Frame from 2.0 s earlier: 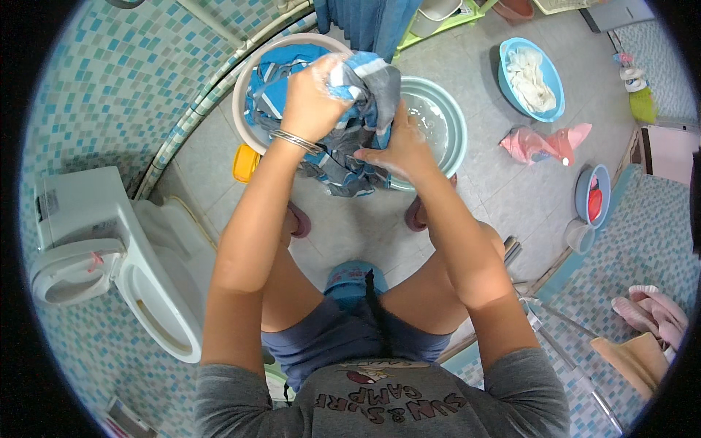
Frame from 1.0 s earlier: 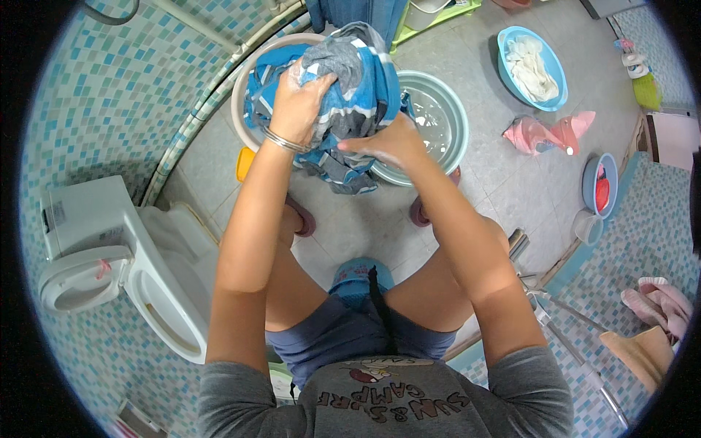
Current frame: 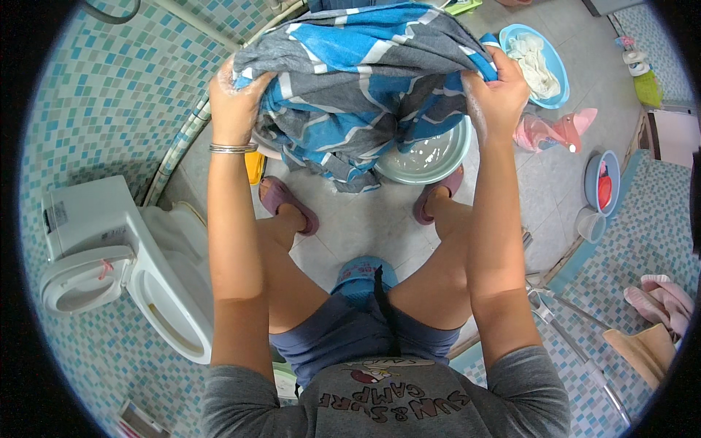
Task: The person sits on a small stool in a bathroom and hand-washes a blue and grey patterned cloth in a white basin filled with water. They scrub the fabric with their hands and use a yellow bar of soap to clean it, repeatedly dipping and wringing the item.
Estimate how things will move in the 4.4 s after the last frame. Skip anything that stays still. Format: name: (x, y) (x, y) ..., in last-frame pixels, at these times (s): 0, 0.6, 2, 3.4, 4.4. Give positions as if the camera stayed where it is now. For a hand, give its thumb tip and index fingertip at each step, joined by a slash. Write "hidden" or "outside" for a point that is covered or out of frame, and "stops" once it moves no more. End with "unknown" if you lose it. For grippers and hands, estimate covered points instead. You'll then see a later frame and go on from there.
blue and grey patterned cloth: (353, 88) (304, 119) (302, 110) (326, 105) (306, 109)
yellow bar of soap: (254, 166) (254, 166) (214, 124) (245, 72) (358, 70)
left hand: (271, 71)/(263, 57) (254, 149)/(244, 132) (235, 131)/(221, 124) (283, 89)/(260, 56) (401, 87)/(359, 53)
right hand: (468, 68)/(481, 50) (392, 105)/(395, 86) (372, 110)/(368, 92) (370, 135)/(368, 102) (375, 91)/(348, 76)

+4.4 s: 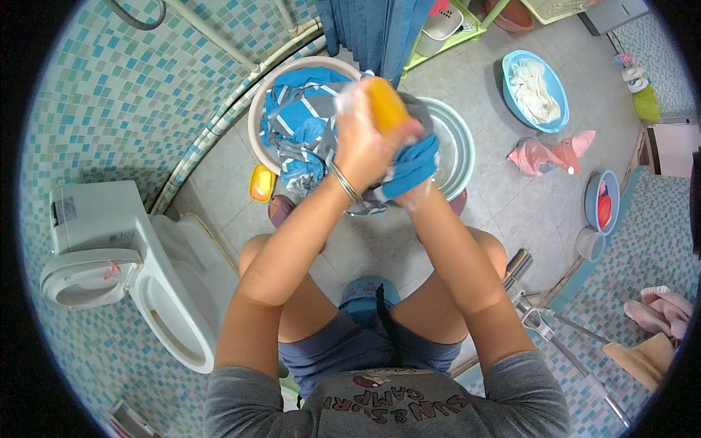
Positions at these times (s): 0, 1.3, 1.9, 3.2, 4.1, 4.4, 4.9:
blue and grey patterned cloth: (329, 134) (331, 136) (338, 140) (349, 140) (383, 132) (383, 133) (334, 128)
yellow bar of soap: (384, 105) (410, 131) (408, 142) (265, 185) hidden hidden (270, 178)
left hand: (416, 119)/(379, 85) (441, 165)/(401, 104) (419, 158)/(393, 117) (270, 191)/(253, 184) (339, 116)/(345, 106) (357, 141)/(351, 127) (404, 158)/(395, 127)
right hand: (393, 121)/(368, 105) (409, 123)/(388, 109) (405, 119)/(374, 119) (438, 111)/(411, 108) (480, 113)/(476, 108) (493, 107)/(471, 98) (402, 130)/(383, 123)

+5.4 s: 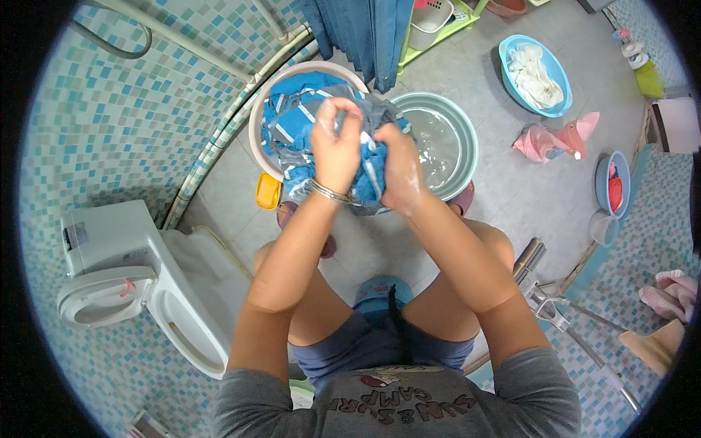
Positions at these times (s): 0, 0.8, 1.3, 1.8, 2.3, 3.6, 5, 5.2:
blue and grey patterned cloth: (329, 134) (325, 136) (326, 134) (336, 140) (363, 138) (324, 134) (328, 137) (331, 140)
left hand: (361, 109)/(356, 115) (410, 153)/(402, 154) (413, 153)/(403, 154) (364, 102)/(360, 119) (371, 126)/(375, 119) (397, 136)/(388, 148) (378, 112)/(370, 123) (428, 166)/(415, 168)
right hand: (377, 127)/(366, 132) (399, 125)/(384, 121) (393, 127)/(379, 131) (378, 119)/(355, 121) (425, 106)/(410, 110) (391, 125)/(380, 130) (387, 130)/(375, 135) (397, 128)/(385, 127)

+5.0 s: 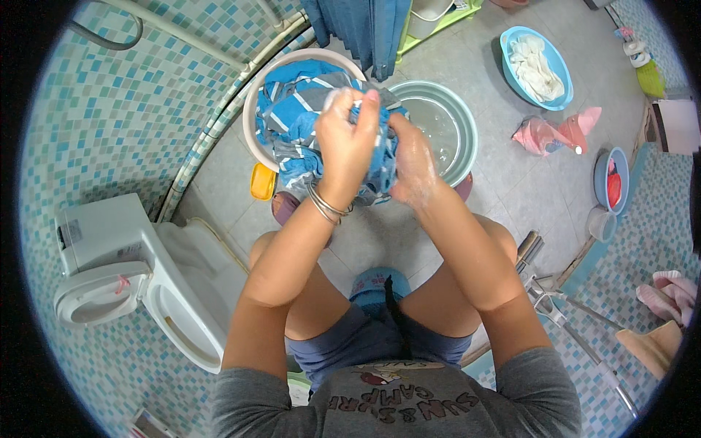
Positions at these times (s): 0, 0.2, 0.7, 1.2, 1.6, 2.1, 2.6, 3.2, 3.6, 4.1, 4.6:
blue and grey patterned cloth: (323, 126) (326, 129) (349, 132) (369, 124) (334, 125) (328, 133) (350, 131) (340, 124) (331, 118) (330, 118) (321, 123)
left hand: (376, 100)/(368, 111) (429, 157)/(415, 158) (381, 97)/(367, 91) (351, 123)/(356, 108) (396, 136)/(411, 99) (364, 91)/(359, 93) (361, 85)/(351, 104) (381, 109)/(372, 93) (401, 128)/(393, 134) (408, 128)/(400, 134) (373, 99)/(370, 106)
right hand: (385, 118)/(372, 124) (396, 116)/(383, 115) (379, 144)/(379, 111) (444, 89)/(427, 85) (401, 112)/(383, 108) (392, 109)/(368, 118) (400, 99)/(370, 107) (397, 112)/(379, 115) (409, 102)/(393, 114) (409, 109)/(397, 117) (398, 117)/(383, 127)

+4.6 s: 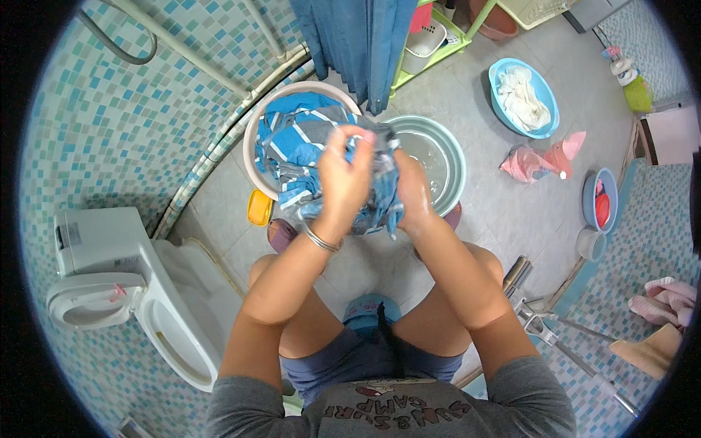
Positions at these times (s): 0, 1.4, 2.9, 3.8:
blue and grey patterned cloth: (323, 155) (350, 164) (340, 168) (345, 163)
left hand: (370, 136)/(367, 141) (377, 175)/(367, 165) (329, 129)/(321, 130) (318, 150)/(329, 126)
right hand: (392, 151)/(378, 160) (410, 140)/(405, 137) (371, 200)/(402, 119) (399, 147)/(390, 140)

